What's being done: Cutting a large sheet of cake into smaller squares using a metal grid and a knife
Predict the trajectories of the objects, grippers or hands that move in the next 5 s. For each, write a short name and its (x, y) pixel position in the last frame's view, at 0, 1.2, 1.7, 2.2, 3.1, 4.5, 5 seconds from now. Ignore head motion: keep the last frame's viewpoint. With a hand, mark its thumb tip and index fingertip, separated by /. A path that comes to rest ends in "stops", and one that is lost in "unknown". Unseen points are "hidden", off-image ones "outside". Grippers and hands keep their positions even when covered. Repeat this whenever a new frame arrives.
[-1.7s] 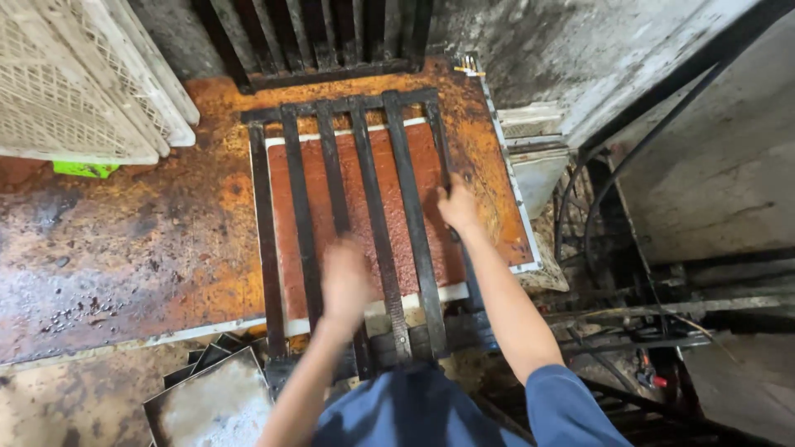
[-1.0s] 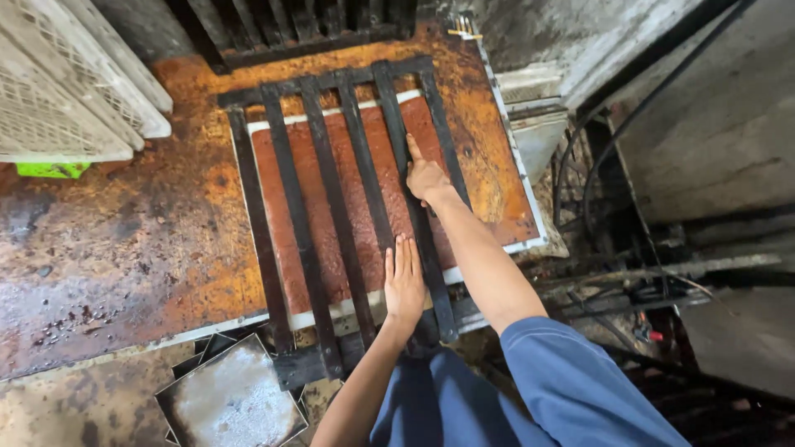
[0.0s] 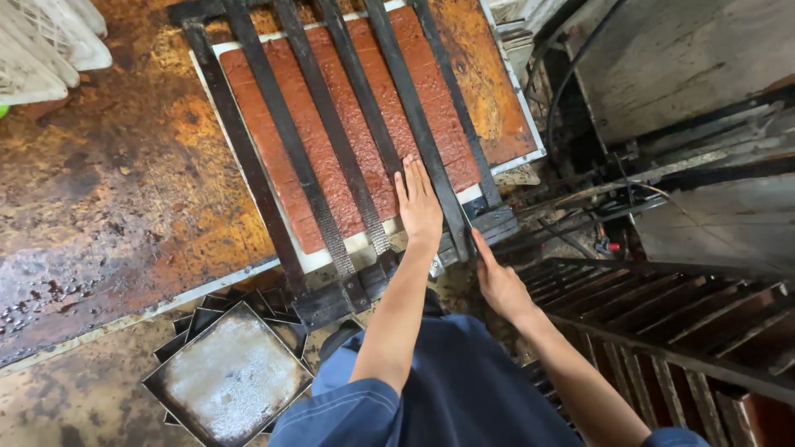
black-handled knife: (470, 230) (369, 100) (409, 194) (440, 257) (324, 87) (395, 271) (332, 147)
left hand: (425, 192)/(420, 162) (393, 223)/(383, 190) (392, 214)/(383, 181) (395, 211)/(385, 178) (366, 249)/(350, 208) (361, 228)/(347, 193) (332, 263)/(324, 213)
right hand: (481, 266)/(473, 227) (364, 101)/(359, 70) (407, 199)/(399, 164) (453, 298)/(444, 258) (317, 82)/(311, 56) (407, 312)/(397, 272) (343, 191)/(342, 157)

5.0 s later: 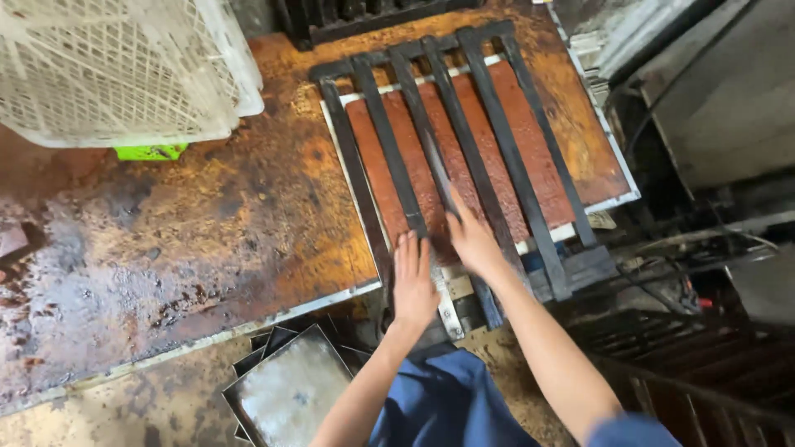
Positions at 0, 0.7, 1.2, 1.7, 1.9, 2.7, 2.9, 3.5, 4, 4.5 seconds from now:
black metal cutting grid: (457, 171) (457, 171) (457, 171) (457, 171) (457, 171) (457, 171) (457, 171) (457, 171) (469, 58) outside
black-handled knife: (443, 180) (394, 150) (419, 238) (437, 264) (428, 248) (457, 304) (482, 351) (656, 303) (577, 191) (560, 177)
brown cake sheet on white board: (457, 161) (457, 161) (457, 161) (457, 161) (457, 161) (457, 161) (457, 161) (457, 161) (458, 178) (465, 172)
left hand: (427, 289)/(427, 240) (421, 288)/(410, 246) (422, 284)/(411, 242) (427, 280)/(413, 239) (428, 280)/(414, 238) (424, 267)/(413, 230) (423, 276)/(411, 237) (510, 308)/(572, 276) unknown
right hand: (451, 219)/(450, 189) (394, 152)/(390, 121) (419, 251)/(414, 214) (437, 304)/(430, 262) (432, 271)/(428, 236) (463, 337)/(460, 297) (499, 393)/(485, 346) (640, 329)/(632, 323) (561, 223)/(559, 218) (565, 210)/(559, 210)

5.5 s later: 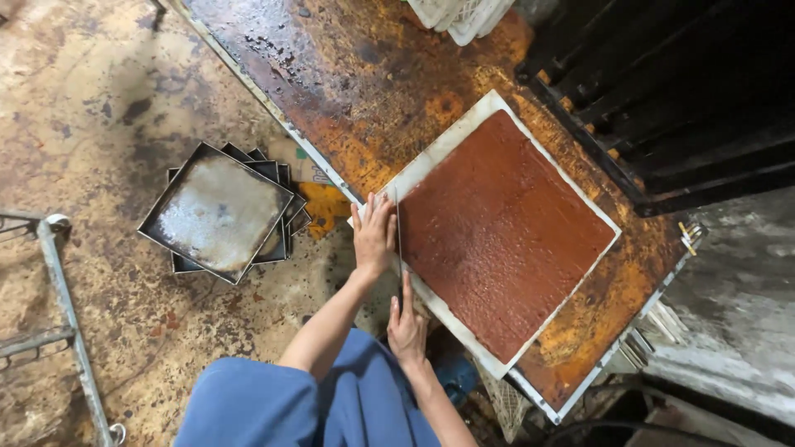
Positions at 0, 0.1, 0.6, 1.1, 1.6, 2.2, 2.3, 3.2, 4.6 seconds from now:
black-handled knife: (400, 255) (400, 260) (399, 261) (400, 256) (426, 224) (424, 243) (424, 241) (423, 270) (441, 162)
left hand: (396, 217)/(393, 199) (398, 217)/(396, 198) (397, 215)/(395, 200) (388, 211)/(389, 198) (416, 199)/(410, 176) (421, 195)/(418, 175) (420, 208)/(416, 187) (420, 235)/(419, 211) (441, 176)/(438, 153)
right hand: (394, 295)/(406, 266) (392, 303)/(404, 287) (394, 300)/(403, 299) (395, 296)/(409, 292) (423, 265)/(432, 266) (418, 283)/(431, 286) (418, 274)/(429, 279) (419, 328)/(428, 331) (438, 196)/(448, 204)

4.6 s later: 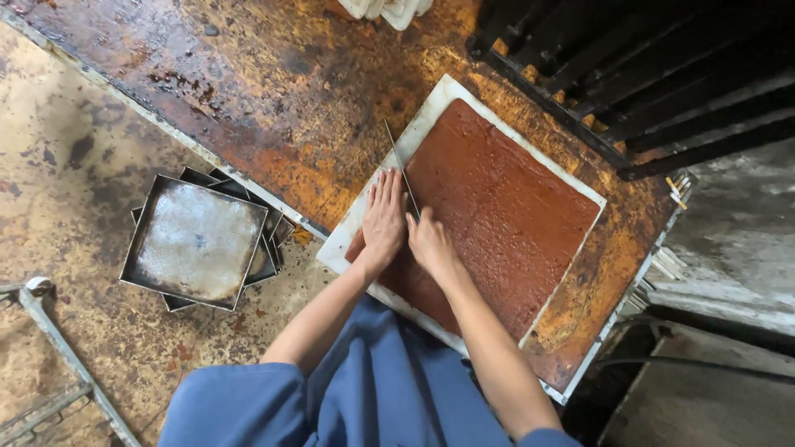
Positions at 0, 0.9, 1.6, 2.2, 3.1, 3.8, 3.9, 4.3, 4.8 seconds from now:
black-handled knife: (405, 178) (444, 289) (459, 330) (454, 328) (517, 344) (423, 137) (421, 128) (413, 104) (421, 165)
brown cake sheet on white board: (475, 226) (475, 226) (475, 226) (475, 226) (444, 203) (447, 209) stops
left hand: (408, 195)/(399, 171) (430, 255)/(419, 232) (437, 281)/(432, 261) (433, 277)/(429, 259) (395, 291)/(378, 303) (418, 135)/(414, 113) (416, 137)/(412, 116) (415, 141)/(411, 119) (419, 143)/(412, 116)
right hand: (408, 217)/(421, 219) (450, 329)/(466, 322) (466, 370)/(479, 367) (462, 377)/(474, 367) (486, 374)/(472, 379) (420, 179)/(437, 156) (417, 176)/(431, 145) (413, 154)/(416, 120) (418, 212)/(430, 179)

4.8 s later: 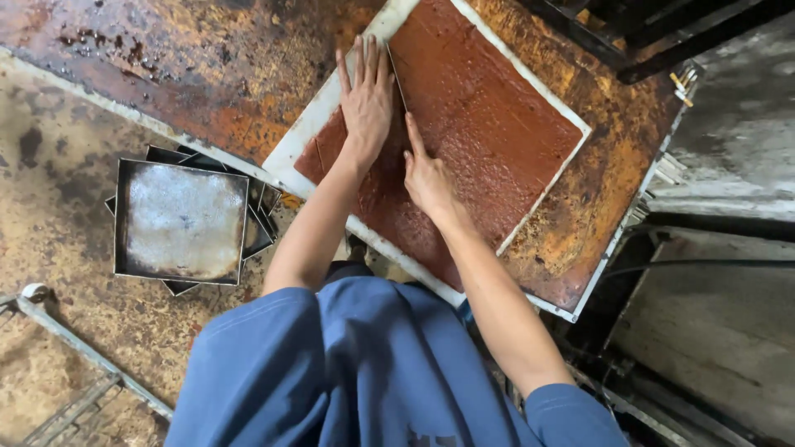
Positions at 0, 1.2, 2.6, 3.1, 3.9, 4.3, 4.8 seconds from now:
black-handled knife: (401, 99) (435, 279) (447, 168) (409, 21) (438, 140) (459, 200) (464, 249)
left hand: (395, 74)/(382, 42) (416, 234)/(418, 212) (399, 124)/(403, 92) (409, 48)/(401, 21) (439, 169)/(435, 140) (455, 208)/(451, 183) (456, 231)/(448, 207)
right hand: (406, 155)/(413, 115) (437, 330)/(439, 296) (440, 208)/(451, 186) (412, 70)/(414, 27) (438, 190)/(447, 154) (458, 242)/(465, 210) (469, 292)/(473, 259)

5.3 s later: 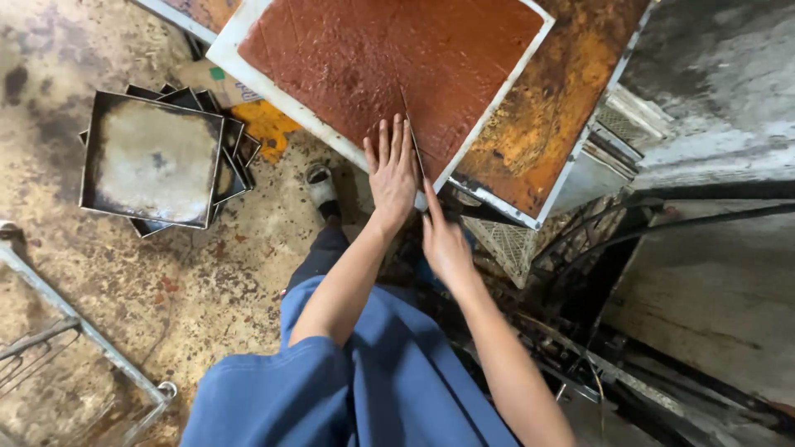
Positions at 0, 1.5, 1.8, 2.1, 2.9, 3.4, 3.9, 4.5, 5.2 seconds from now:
black-handled knife: (415, 149) (448, 153) (447, 161) (441, 68) outside outside outside (404, 40) (410, 100)
brown cake sheet on white board: (388, 47) (386, 38) (373, 31) (374, 14) stops
left hand: (413, 152)/(408, 122) (392, 170)/(389, 176) (367, 163)/(363, 173) (346, 44)/(356, 33) outside outside outside (405, 63)/(400, 31) (410, 105)/(404, 71)
right hand: (425, 221)/(424, 181) (422, 201)/(438, 181) (425, 209)/(431, 189) (429, 107)/(441, 102) outside outside (397, 51)/(405, 5) (403, 105)/(408, 61) (411, 167)/(414, 122)

